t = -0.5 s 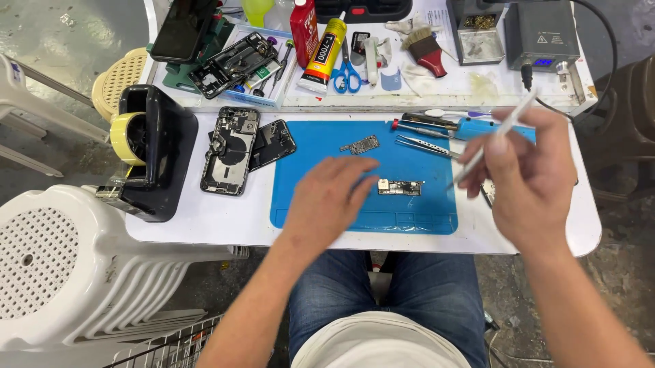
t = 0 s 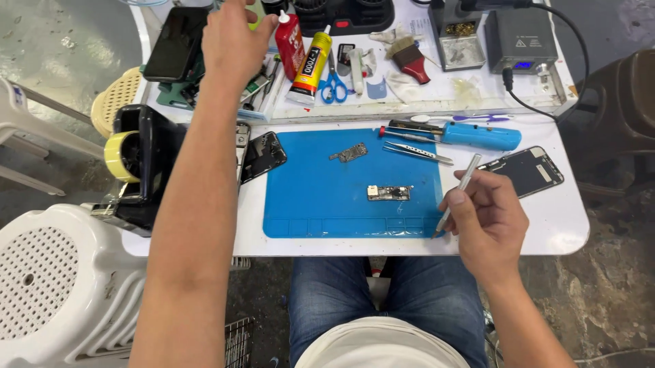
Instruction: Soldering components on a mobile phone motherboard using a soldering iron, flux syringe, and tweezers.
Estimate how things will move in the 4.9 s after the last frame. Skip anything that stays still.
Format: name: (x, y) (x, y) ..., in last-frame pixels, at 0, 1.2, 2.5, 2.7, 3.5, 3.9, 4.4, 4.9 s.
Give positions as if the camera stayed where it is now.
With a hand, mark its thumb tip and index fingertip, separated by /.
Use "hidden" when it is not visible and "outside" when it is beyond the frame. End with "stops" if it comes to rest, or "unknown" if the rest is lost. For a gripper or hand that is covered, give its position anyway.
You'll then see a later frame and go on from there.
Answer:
silver precision knife: (457, 194) (375, 166) (382, 163) stops
black-handled screwdriver: (414, 126) (414, 126) (414, 126) (414, 126) (397, 86) (403, 78) (424, 76) (393, 119)
left hand: (273, 17)/(252, 8) (334, 103)/(335, 94) (332, 109)/(334, 109) (333, 111)/(335, 110) (332, 112)/(334, 111) (335, 111)/(336, 112) (335, 113)/(338, 113) (297, 82)/(290, 72)
right hand: (455, 191)/(461, 177) (388, 161)/(381, 151) (437, 75)/(428, 86) (404, 103)/(418, 107) (396, 99)/(399, 82) (400, 66)/(395, 43) (408, 73)/(408, 67) (394, 122)/(390, 101)

